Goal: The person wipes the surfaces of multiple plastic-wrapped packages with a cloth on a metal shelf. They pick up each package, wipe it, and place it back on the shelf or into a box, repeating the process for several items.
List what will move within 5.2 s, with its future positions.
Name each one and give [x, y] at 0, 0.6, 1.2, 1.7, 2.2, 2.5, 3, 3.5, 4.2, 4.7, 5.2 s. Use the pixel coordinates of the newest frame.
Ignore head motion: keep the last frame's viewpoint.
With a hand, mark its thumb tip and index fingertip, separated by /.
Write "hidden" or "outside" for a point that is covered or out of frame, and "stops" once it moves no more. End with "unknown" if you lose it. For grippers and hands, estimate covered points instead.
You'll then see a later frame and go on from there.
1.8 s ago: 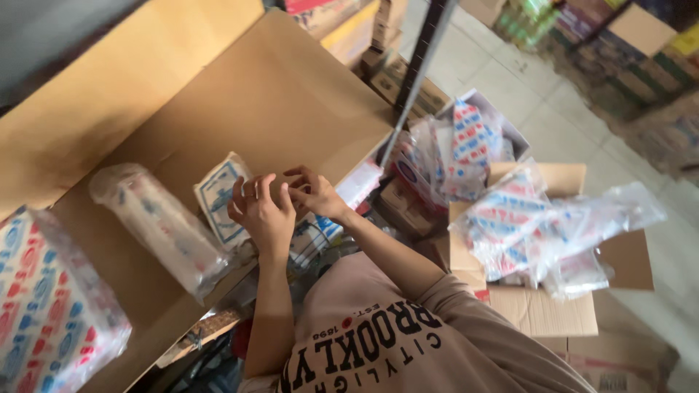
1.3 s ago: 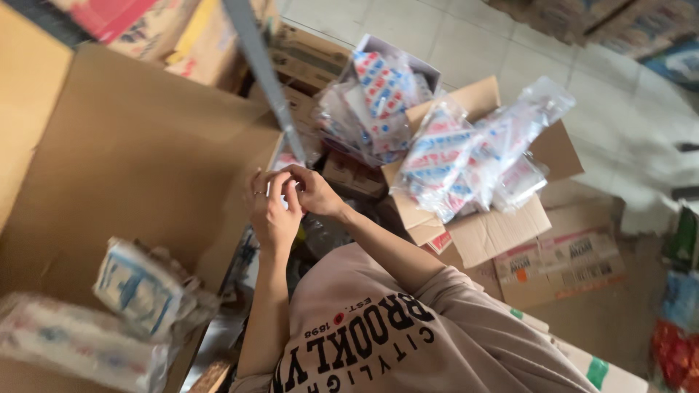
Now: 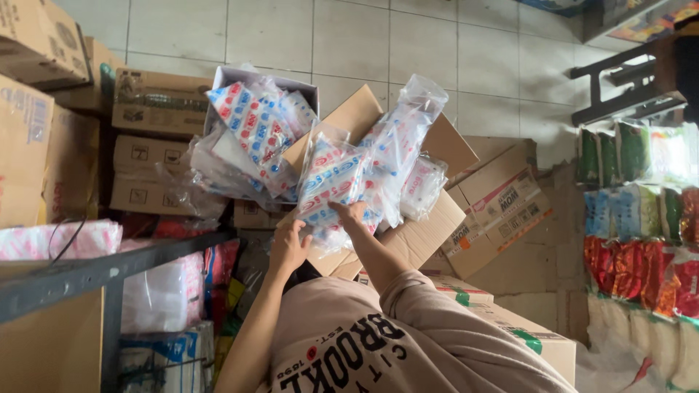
flat pack with red and blue printed face: [333, 183] [279, 194] [253, 211] [251, 216] [227, 212] [172, 246] outside outside outside outside [46, 325]
large clear plastic outer bag: [333, 186] [281, 211] [259, 225] [255, 227] [228, 225] [164, 262] outside outside outside outside [15, 374]
narrow clear plastic outer bag: [404, 129] [404, 129] [394, 126] [398, 131] [387, 147] [282, 172] [58, 337] outside outside stops
white packet with blue and red dots: [400, 140] [400, 140] [387, 136] [392, 138] [385, 152] [289, 185] [65, 351] outside outside stops
left hand: [310, 238]/[302, 225] [272, 211]/[269, 209] [251, 212]/[245, 205] [253, 214]/[247, 207] [241, 212]/[224, 195] [188, 252]/[164, 226] outside outside outside outside [64, 367]/[61, 353]
right hand: [327, 200]/[345, 195] [292, 218]/[291, 211] [347, 158]/[376, 174] [369, 143]/[406, 161] [373, 139]/[368, 134] [322, 184]/[310, 171] [162, 250]/[144, 214] outside outside [56, 281]/[53, 279] [71, 299]/[70, 269]

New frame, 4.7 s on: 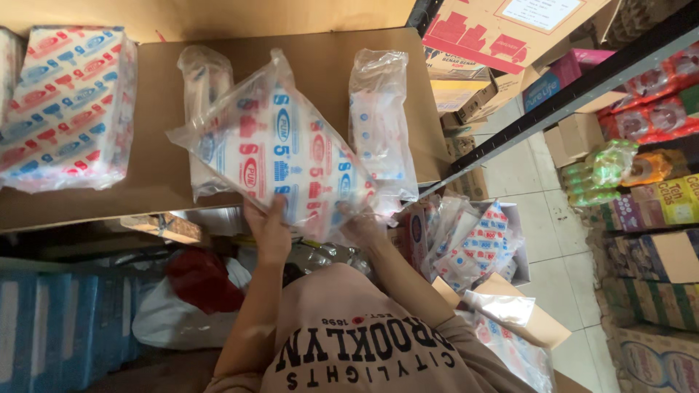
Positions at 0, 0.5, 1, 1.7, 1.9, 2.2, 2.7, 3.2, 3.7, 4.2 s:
small white packet with blue print: [290, 131] [290, 131] [290, 131] [290, 131] [290, 131] [279, 130] [274, 120] stops
brown wiping cloth: [284, 186] [284, 186] [284, 186] [284, 186] [284, 186] [284, 186] [285, 162] [364, 84] [342, 118] [345, 112]
flat pack with red and blue printed face: [282, 153] [351, 213] [376, 227] [360, 125] [352, 140] [351, 134] [351, 134] [336, 154] [332, 158] [335, 160]
large clear plastic outer bag: [282, 156] [354, 214] [349, 231] [335, 239] [336, 246] [335, 252] [335, 252] hidden hidden hidden
left hand: [277, 190]/[265, 180] [277, 230]/[277, 223] [281, 244]/[285, 243] [284, 256]/[277, 267] [279, 249]/[264, 264] [280, 202]/[276, 201] [289, 172]/[281, 173] [343, 167]/[340, 152] [357, 198]/[355, 177] [347, 196]/[349, 175]
right hand: [341, 204]/[334, 201] [389, 220]/[391, 212] [405, 225]/[407, 218] [356, 158]/[340, 135] [324, 189]/[321, 167] [298, 143]/[295, 126] [302, 196]/[291, 127] [370, 94]/[386, 53] [330, 145]/[328, 124] [337, 135]/[327, 116]

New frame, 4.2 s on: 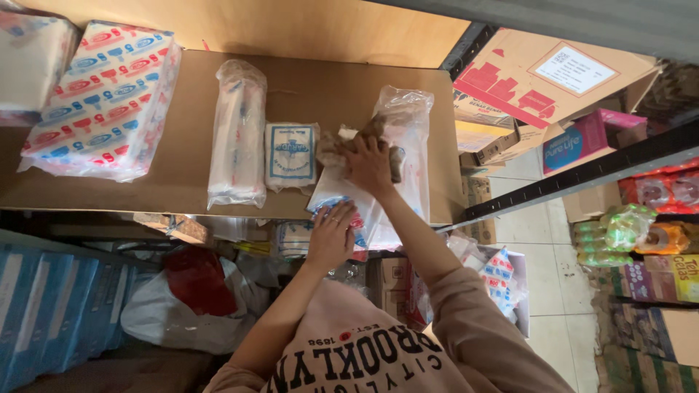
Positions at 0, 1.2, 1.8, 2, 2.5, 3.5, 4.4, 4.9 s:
brown wiping cloth: [358, 151] [431, 190] [353, 185] [390, 158] [360, 193] [425, 190] [417, 177] [380, 170]
flat pack with red and blue printed face: [343, 190] [324, 175] [347, 192] [342, 194] [347, 193] [283, 158] [280, 146] [280, 146]
flat pack with red and blue printed face: hidden [367, 203] [367, 203] [367, 203] [367, 203] [367, 203] [337, 205] [328, 209]
left hand: [349, 231]/[354, 210] [272, 190]/[282, 180] [320, 216]/[315, 202] [321, 215]/[316, 203] [317, 212]/[314, 201] [296, 207]/[301, 192] [302, 199]/[304, 196] [296, 204]/[300, 198]
right hand: [348, 167]/[340, 148] [436, 178]/[437, 167] [337, 201]/[331, 183] [370, 167]/[370, 146] [335, 210]/[327, 182] [395, 189]/[406, 176] [392, 189]/[395, 178] [352, 174]/[349, 150]

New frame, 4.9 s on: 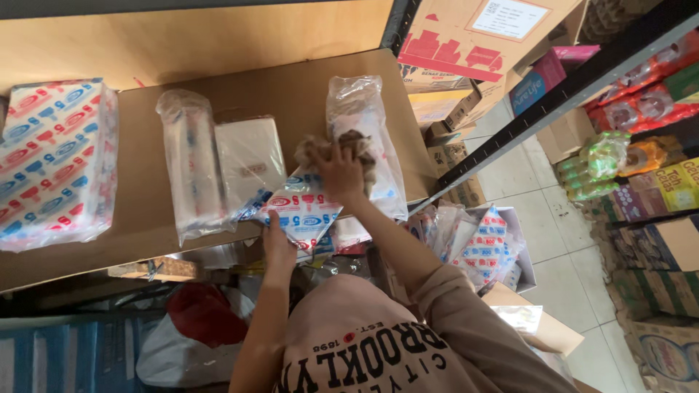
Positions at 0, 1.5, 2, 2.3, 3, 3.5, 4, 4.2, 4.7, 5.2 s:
brown wiping cloth: [339, 156] [363, 142] [301, 188] [282, 168] [287, 172] [281, 184] [280, 144] [284, 165] [306, 199] [314, 196]
flat pack with red and blue printed face: [252, 166] [252, 166] [252, 166] [252, 166] [252, 166] [252, 166] [252, 166] [252, 166] [252, 166] [238, 150]
flat pack with red and blue printed face: [303, 207] [279, 150] [278, 171] [274, 194] [275, 192] [273, 187] [274, 199] [275, 204] [271, 181] [272, 165]
left hand: [272, 211]/[276, 205] [271, 180]/[265, 162] [294, 233]/[294, 223] [291, 237]/[293, 224] [292, 235]/[291, 223] [290, 238]/[291, 228] [292, 240]/[292, 224] [293, 241]/[294, 225] [301, 236]/[291, 221] [275, 194]/[237, 174]
right hand: [319, 169]/[310, 146] [362, 138]/[364, 121] [296, 217]/[284, 204] [276, 191]/[250, 178] [282, 190]/[259, 177] [276, 203]/[254, 194] [272, 161]/[250, 144] [282, 185]/[257, 169] [304, 196]/[310, 168] [310, 184]/[303, 175]

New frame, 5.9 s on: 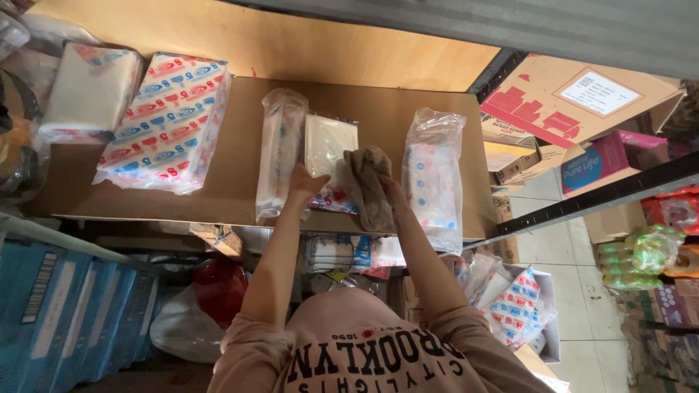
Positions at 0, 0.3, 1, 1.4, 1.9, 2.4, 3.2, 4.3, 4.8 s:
brown wiping cloth: [371, 186] [384, 185] [393, 169] stops
flat pack with red and blue printed face: [329, 164] [330, 164] [313, 151] [246, 179] [152, 160] [99, 100] [78, 67] [72, 75] [76, 79]
flat pack with red and blue printed face: [331, 159] [331, 162] [318, 147] [258, 173] [169, 157] [116, 99] [87, 67] [73, 73] [74, 76]
left hand: [327, 177]/[306, 171] [323, 176]/[312, 167] [292, 193]/[284, 163] [234, 202]/[222, 179] [80, 191]/[113, 179] [97, 167]/[73, 162] [88, 157]/[70, 148] [102, 161]/[102, 158] [121, 166]/[104, 159]
right hand: [377, 174]/[364, 174] [398, 165]/[387, 159] [327, 190]/[337, 157] [263, 214]/[276, 177] [172, 191]/[191, 143] [112, 120]/[119, 93] [64, 92]/[57, 78] [70, 112]/[77, 79] [119, 154]/[88, 136]

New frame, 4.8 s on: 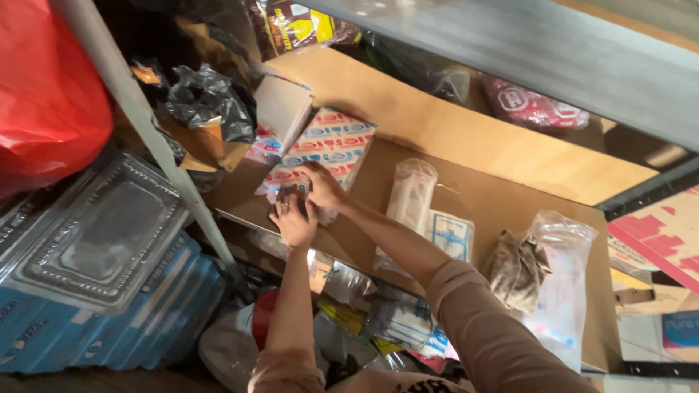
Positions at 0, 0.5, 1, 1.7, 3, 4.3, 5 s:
brown wiping cloth: [516, 271] [516, 271] [523, 273] [530, 286] [604, 360] [585, 311] [473, 266]
narrow clear plastic outer bag: [559, 286] [559, 286] [559, 286] [559, 286] [656, 297] outside outside
white packet with blue and red dots: [559, 295] [559, 295] [559, 295] [559, 295] [626, 292] [511, 291] [509, 287]
left hand: [309, 201]/[298, 191] [361, 219]/[356, 209] [476, 269]/[476, 260] [487, 301]/[485, 279] [670, 262]/[662, 259] outside [473, 332]/[468, 302]
right hand: [307, 190]/[295, 170] [380, 258]/[372, 241] [505, 284]/[530, 271] [564, 328]/[604, 320] outside/[668, 380] [628, 350]/[646, 324] [481, 303]/[476, 279]

